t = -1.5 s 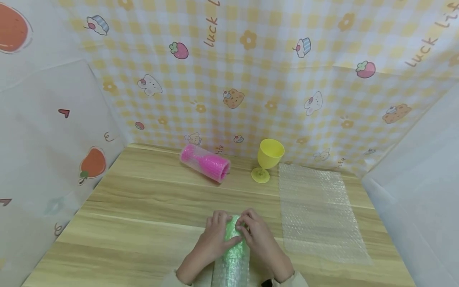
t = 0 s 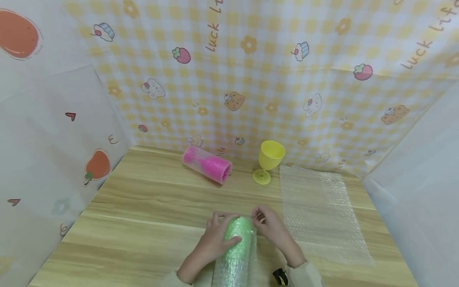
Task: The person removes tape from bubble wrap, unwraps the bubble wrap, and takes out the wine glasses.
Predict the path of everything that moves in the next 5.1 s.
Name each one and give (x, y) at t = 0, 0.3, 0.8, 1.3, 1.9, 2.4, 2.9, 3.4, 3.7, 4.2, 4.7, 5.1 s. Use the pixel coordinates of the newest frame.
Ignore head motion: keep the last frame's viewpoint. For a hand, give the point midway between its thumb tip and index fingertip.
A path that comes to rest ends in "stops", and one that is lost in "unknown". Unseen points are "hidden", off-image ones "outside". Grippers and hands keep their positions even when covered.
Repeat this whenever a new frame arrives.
green plastic wine glass: (235, 253) (235, 253) (232, 251) (227, 250) (219, 250) (221, 251) (221, 251) (221, 252) (221, 253) (222, 251) (218, 247) (213, 244)
clear bubble wrap sheet: (235, 258) (236, 259) (238, 256) (240, 256) (235, 255) (234, 256) (234, 253) (235, 253) (235, 254) (236, 252) (238, 249) (236, 248)
left hand: (238, 228) (238, 229) (235, 229) (234, 236) (221, 231) (229, 229) (226, 228) (225, 229) (225, 229) (225, 229) (239, 247) (229, 252)
right hand: (250, 222) (254, 225) (258, 224) (264, 225) (265, 226) (232, 216) (239, 204) (234, 204) (234, 205) (245, 249) stops

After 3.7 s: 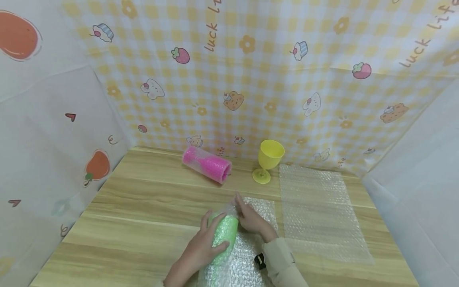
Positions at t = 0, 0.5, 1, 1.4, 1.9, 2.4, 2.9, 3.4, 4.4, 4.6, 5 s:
green plastic wine glass: (222, 252) (222, 251) (219, 246) (213, 243) (194, 248) (193, 248) (206, 249) (209, 250) (206, 253) (207, 253) (211, 245)
clear bubble wrap sheet: (235, 254) (236, 251) (238, 248) (235, 247) (222, 248) (221, 246) (223, 242) stops
left hand: (225, 229) (225, 228) (239, 246) (229, 251) (181, 225) (179, 226) (187, 224) (183, 222) (179, 226) stops
right hand: (234, 205) (245, 248) (245, 250) (245, 250) (245, 250) (245, 250) (245, 250) (245, 250) (199, 284) (196, 285) (204, 273)

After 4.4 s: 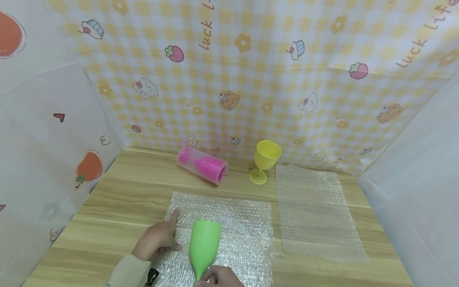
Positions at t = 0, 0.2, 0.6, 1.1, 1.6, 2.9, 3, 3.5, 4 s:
green plastic wine glass: (202, 257) (203, 257) (207, 249) (246, 195) (244, 177) (241, 159) stops
right hand: outside outside (200, 277) (236, 200) (238, 183) (228, 191) (228, 190) (241, 203) (261, 212)

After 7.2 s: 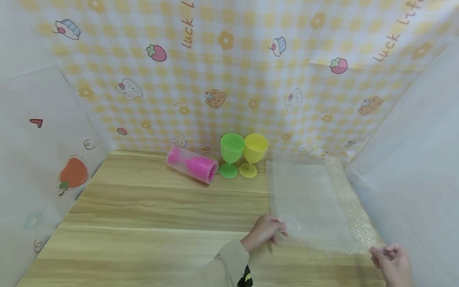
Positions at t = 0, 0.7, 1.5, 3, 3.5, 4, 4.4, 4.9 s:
clear bubble wrap sheet: (318, 203) (308, 204) stops
pink plastic wine glass: (192, 165) (192, 165) (192, 165) (192, 166) (189, 179) (191, 202) (196, 212) (203, 218)
clear bubble wrap sheet: (189, 163) (189, 163) (189, 163) (189, 165) (186, 178) (188, 202) (193, 213) (201, 220)
left hand: (284, 229) (278, 234) (264, 227) (148, 203) (146, 195) (158, 202) (162, 215) (168, 228)
right hand: (375, 249) (359, 250) (359, 236) (203, 176) (208, 186) (215, 206) (221, 218) (233, 214)

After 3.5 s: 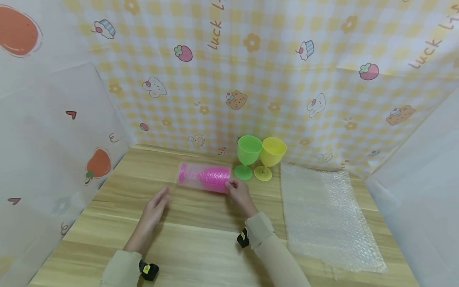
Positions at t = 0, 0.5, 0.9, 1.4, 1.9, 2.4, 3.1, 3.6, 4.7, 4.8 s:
pink plastic wine glass: (205, 178) (206, 201) (210, 212) (217, 218) (224, 227) (224, 231) (228, 239) (237, 241) stops
clear bubble wrap sheet: (202, 177) (203, 201) (207, 212) (215, 220) (223, 229) (224, 234) (228, 242) (237, 244) stops
left hand: (163, 191) (174, 198) (178, 211) (183, 225) (199, 241) (200, 238) (214, 230) (231, 219) stops
right hand: (223, 186) (229, 207) (235, 219) (247, 216) (233, 222) (229, 228) (240, 224) (238, 226) (235, 226) (233, 226)

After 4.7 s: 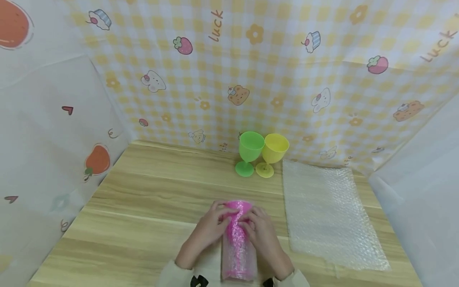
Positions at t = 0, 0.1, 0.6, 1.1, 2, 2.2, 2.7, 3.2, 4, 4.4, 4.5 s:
pink plastic wine glass: (239, 239) (238, 240) (236, 245) (237, 249) (237, 249) (236, 249) (235, 248) (239, 251) (240, 253) (233, 251) (230, 251)
clear bubble wrap sheet: (239, 242) (238, 243) (236, 248) (237, 252) (237, 253) (236, 252) (235, 252) (242, 254) (245, 256) stops
left hand: (232, 216) (231, 216) (229, 223) (233, 230) (233, 229) (232, 230) (233, 226) (247, 231) (246, 233) (238, 227) (237, 226)
right hand: (236, 225) (235, 225) (240, 225) (235, 235) (234, 239) (237, 237) (251, 238) (256, 225) (262, 226) (268, 221) (269, 221)

